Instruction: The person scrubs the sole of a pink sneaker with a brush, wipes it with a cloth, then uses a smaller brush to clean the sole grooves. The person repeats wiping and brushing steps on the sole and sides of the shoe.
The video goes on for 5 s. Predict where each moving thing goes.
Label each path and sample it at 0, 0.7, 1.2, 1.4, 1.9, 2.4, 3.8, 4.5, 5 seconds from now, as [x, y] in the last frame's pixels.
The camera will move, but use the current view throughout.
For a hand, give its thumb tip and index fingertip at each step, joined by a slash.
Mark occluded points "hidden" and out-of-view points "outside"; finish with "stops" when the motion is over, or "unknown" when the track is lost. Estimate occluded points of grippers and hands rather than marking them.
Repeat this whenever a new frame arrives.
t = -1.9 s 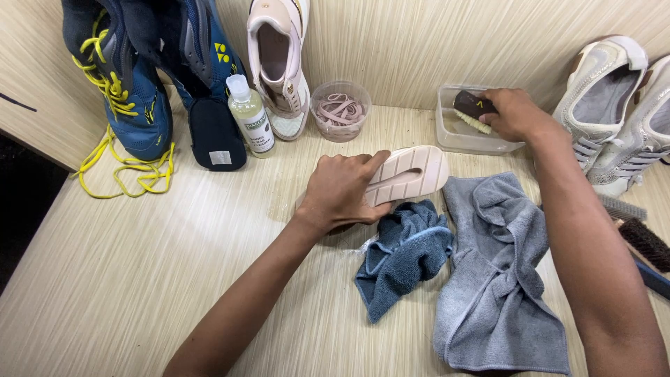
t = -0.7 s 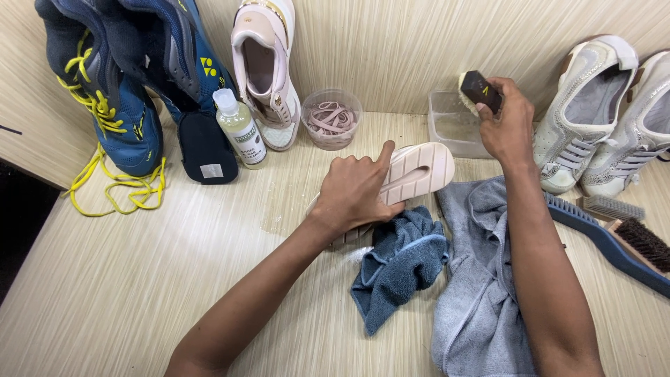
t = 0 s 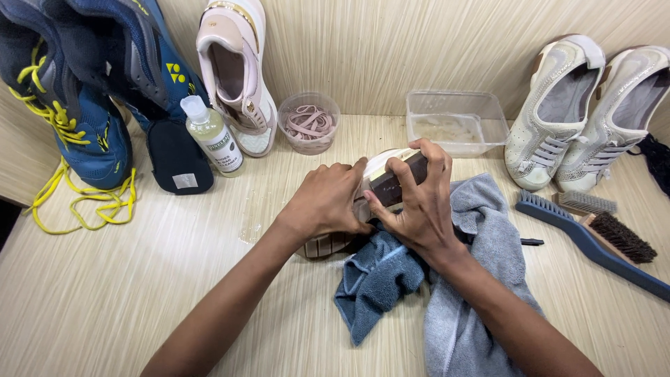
pink and white sneaker: [364, 199] [373, 200] [371, 205] [371, 203] [381, 202] stops
dark block brush with pale bristles: [398, 179] [440, 158] [440, 158] [400, 191] [425, 194] [452, 166] [434, 170] [436, 172] [441, 163]
left hand: [372, 233]/[360, 162] [363, 238]/[371, 163] [367, 235]/[370, 163] [369, 237]/[373, 166] [374, 239]/[377, 171] [374, 236]/[380, 165] [374, 202]/[393, 171] stops
right hand: [365, 193]/[389, 166] [402, 169]/[432, 152] [399, 163]/[430, 155] [367, 205]/[385, 187] [402, 204]/[419, 192] [418, 167]/[441, 154] [413, 173]/[440, 163] [420, 173]/[445, 165] [427, 164]/[453, 160]

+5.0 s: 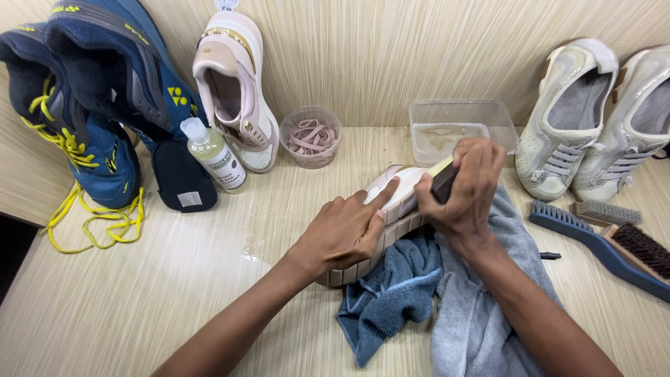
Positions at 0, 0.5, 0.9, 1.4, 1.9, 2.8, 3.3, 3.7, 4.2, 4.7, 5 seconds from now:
dark block brush with pale bristles: [445, 176] [404, 218] [448, 174] [408, 213] [404, 210] [418, 198] [435, 178] [439, 181] [426, 190] [404, 220] [417, 206]
left hand: [374, 218]/[394, 185] [378, 194]/[381, 208] [382, 202]/[377, 222] [384, 201]/[382, 218] [388, 202]/[381, 215] [388, 201]/[383, 207] [383, 208]/[394, 191] [383, 207]/[391, 195] [381, 201]/[386, 199] [386, 204]/[394, 191] [385, 212]/[394, 188]
right hand: [431, 177]/[457, 173] [385, 227]/[408, 214] [434, 174]/[459, 168] [389, 220]/[407, 207] [387, 214]/[404, 203] [400, 202]/[420, 193] [418, 178]/[441, 173] [420, 182]/[443, 177] [406, 192]/[424, 182] [385, 226]/[398, 213] [394, 205]/[419, 203]

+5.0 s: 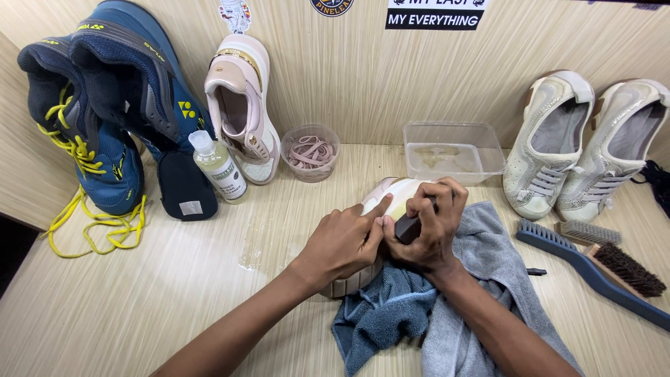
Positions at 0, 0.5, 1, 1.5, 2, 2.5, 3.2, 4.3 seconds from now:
dark block brush with pale bristles: [410, 220] [424, 202] [429, 198] [406, 219] [419, 202] [446, 180] [444, 186] [448, 177]
right hand: [388, 219]/[412, 217] [386, 218]/[425, 202] [397, 217]/[419, 194] [372, 238]/[381, 219] [387, 218]/[409, 199] [420, 189]/[436, 174] [415, 195]/[431, 181] [421, 183]/[437, 170]

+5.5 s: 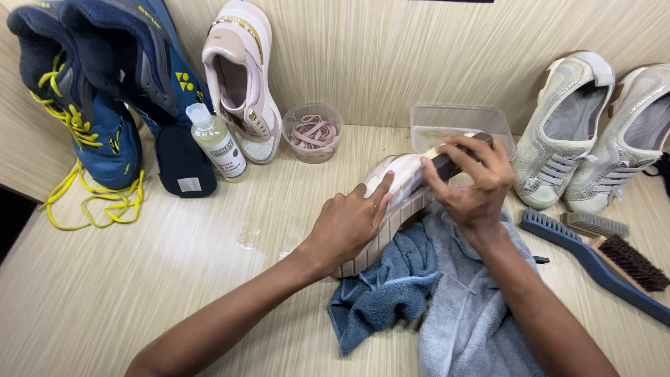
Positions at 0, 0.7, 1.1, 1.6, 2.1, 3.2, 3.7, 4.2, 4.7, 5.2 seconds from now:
pink and white sneaker: [389, 209] [393, 211] [389, 209] [388, 212] [385, 212] [388, 212] [391, 207] [345, 184] [347, 184] [351, 197]
dark block brush with pale bristles: [456, 156] [463, 154] [448, 172] [439, 177] [428, 179] [439, 175] [486, 164] [437, 186] [447, 187] [447, 187]
dark blue cloth: [384, 287] [384, 287] [384, 287] [384, 287] [384, 287] [384, 287] [384, 287] [384, 287] [367, 292] [388, 186]
left hand: [387, 198]/[389, 179] [390, 200]/[392, 182] [389, 199]/[391, 181] [388, 199]/[390, 178] [385, 198]/[388, 178] [388, 198]/[388, 179] [402, 215]/[384, 172] [356, 212]/[350, 155] [349, 209]/[349, 155] [356, 221]/[360, 163]
right hand: [425, 160]/[437, 152] [432, 154]/[443, 150] [410, 184]/[421, 175] [398, 191]/[409, 185] [393, 198]/[401, 188] [401, 191]/[411, 179] [469, 146]/[471, 149] [463, 160]/[454, 159] [413, 291]/[370, 255] [380, 189]/[403, 140]

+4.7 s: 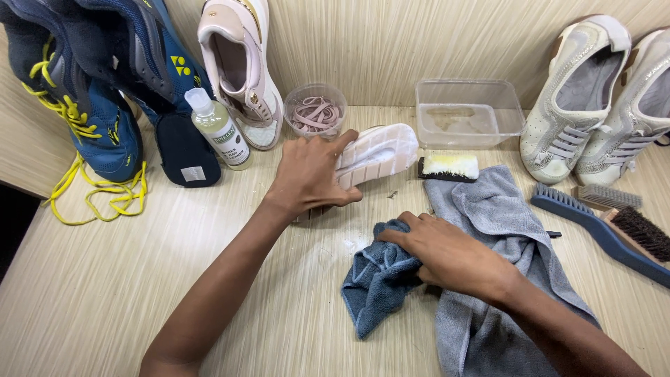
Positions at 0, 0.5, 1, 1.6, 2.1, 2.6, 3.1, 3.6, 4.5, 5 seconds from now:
pink and white sneaker: [354, 168] [359, 181] [369, 178] [372, 187] [373, 182] [375, 184] [360, 178] [360, 178] [359, 174] [355, 179]
dark blue cloth: [379, 274] [395, 167] [397, 192] [410, 172] [383, 187] [382, 202] [415, 266] [412, 281] stops
gray towel: [500, 270] [500, 270] [500, 270] [500, 270] [500, 270] [500, 270] [500, 270] [509, 284] [508, 302] [505, 301]
left hand: [358, 192]/[355, 137] [365, 205]/[367, 145] [366, 207]/[365, 143] [378, 207]/[374, 149] [364, 208]/[373, 154] [367, 212]/[374, 149] [353, 214]/[378, 142] [344, 204]/[373, 143] [348, 201]/[369, 138] [346, 207]/[366, 141]
right hand: [425, 271]/[381, 238] [389, 171]/[412, 118] [404, 226]/[407, 183] [426, 173]/[438, 127] [393, 208]/[379, 160] [404, 240]/[382, 184] [426, 305]/[400, 261] [465, 206]/[479, 174] [502, 228]/[497, 208] [493, 252]/[473, 201]

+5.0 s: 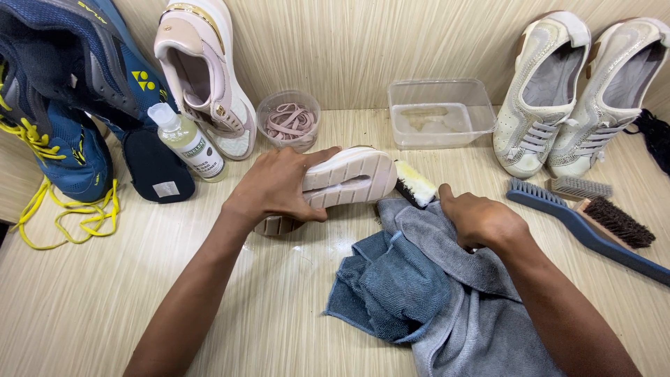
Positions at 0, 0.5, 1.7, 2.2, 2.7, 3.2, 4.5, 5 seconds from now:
pink and white sneaker: [330, 185] [319, 186] [328, 186] [333, 180] [349, 179] [353, 176] [352, 183] [351, 183]
gray towel: [484, 298] [476, 296] [482, 273] stops
small black detail brush: hidden hidden [487, 119] [450, 102] [443, 111] [445, 96] [426, 159] [428, 164]
left hand: [321, 214]/[338, 146] [310, 215]/[335, 152] [322, 217]/[334, 149] [330, 208]/[340, 147] [351, 202]/[348, 146] [361, 197]/[362, 131] [364, 206]/[371, 137] [364, 208]/[370, 139]
right hand: [473, 248]/[452, 199] [481, 254]/[448, 191] [512, 119]/[518, 99] [481, 109]/[476, 101] [472, 115]/[461, 108] [480, 113]/[472, 95] [450, 164]/[451, 169] [453, 168]/[447, 169]

